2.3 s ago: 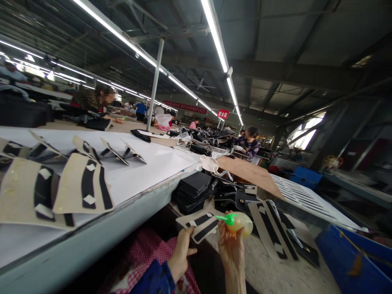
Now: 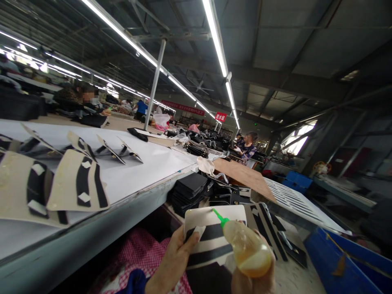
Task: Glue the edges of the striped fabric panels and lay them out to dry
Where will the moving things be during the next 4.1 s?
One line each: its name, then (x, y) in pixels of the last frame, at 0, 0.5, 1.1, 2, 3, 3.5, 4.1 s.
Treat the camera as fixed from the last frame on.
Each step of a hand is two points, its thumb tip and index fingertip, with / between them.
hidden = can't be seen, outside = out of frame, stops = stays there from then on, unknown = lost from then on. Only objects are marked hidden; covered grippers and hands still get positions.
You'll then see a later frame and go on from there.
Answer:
glue bottle with green nozzle: (246, 247) (220, 264) (248, 239) (242, 248) (258, 245) (256, 235) (263, 235)
beige panel with black stripes: (213, 237) (216, 229) (212, 230) (212, 233) (215, 241) (210, 237) (209, 237)
left hand: (204, 230)/(205, 222) (206, 232)/(208, 219) (200, 225)/(202, 218) (199, 227)/(200, 219) (200, 231)/(201, 219) (198, 228)/(200, 219) (195, 228)/(199, 216)
right hand: (259, 254)/(252, 237) (231, 255)/(227, 238) (241, 240)/(252, 226) (250, 245)/(248, 233) (248, 239)/(259, 227) (250, 230)/(260, 226) (255, 229)/(270, 222)

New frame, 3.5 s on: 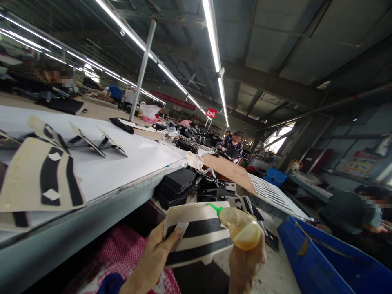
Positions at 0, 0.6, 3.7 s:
glue bottle with green nozzle: (240, 228) (247, 227) (223, 212)
beige panel with black stripes: (198, 234) (197, 233) (97, 168)
left hand: (185, 225)/(188, 215) (183, 225)/(186, 212) (143, 209)/(138, 190)
right hand: (235, 224)/(245, 219) (240, 223)/(253, 215) (224, 210)/(222, 207)

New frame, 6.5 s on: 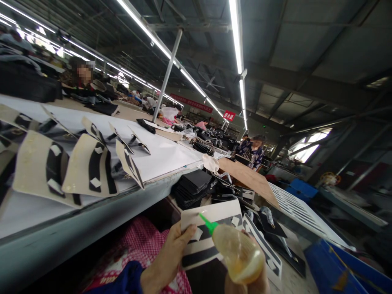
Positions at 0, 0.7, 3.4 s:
glue bottle with green nozzle: (237, 252) (235, 244) (257, 242)
left hand: (205, 224)/(205, 222) (204, 227)/(205, 224) (194, 224)/(197, 216)
right hand: (240, 255)/(238, 237) (239, 249)/(236, 233) (248, 239)/(261, 228)

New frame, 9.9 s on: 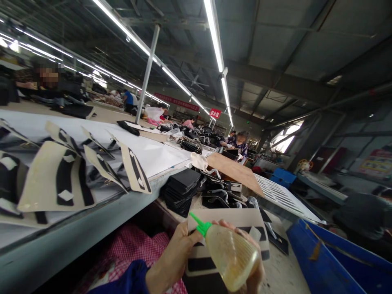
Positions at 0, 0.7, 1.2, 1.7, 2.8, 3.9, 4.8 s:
glue bottle with green nozzle: (230, 255) (230, 252) (224, 254) (234, 242) (234, 248) (233, 254) (252, 240)
beige panel with black stripes: (225, 241) (214, 235) (215, 235) (212, 230) (210, 235) (209, 233) (205, 235)
left hand: (216, 230)/(217, 222) (208, 226)/(210, 220) (204, 223)/(206, 216) (200, 222)/(202, 216) (199, 225)/(201, 223) (198, 226)/(198, 222) (192, 224)/(195, 224)
right hand: (249, 249)/(233, 237) (248, 249)/(236, 235) (240, 248)/(224, 231) (237, 250)/(232, 230) (254, 248)/(241, 232) (236, 252)/(238, 232) (244, 237)/(253, 227)

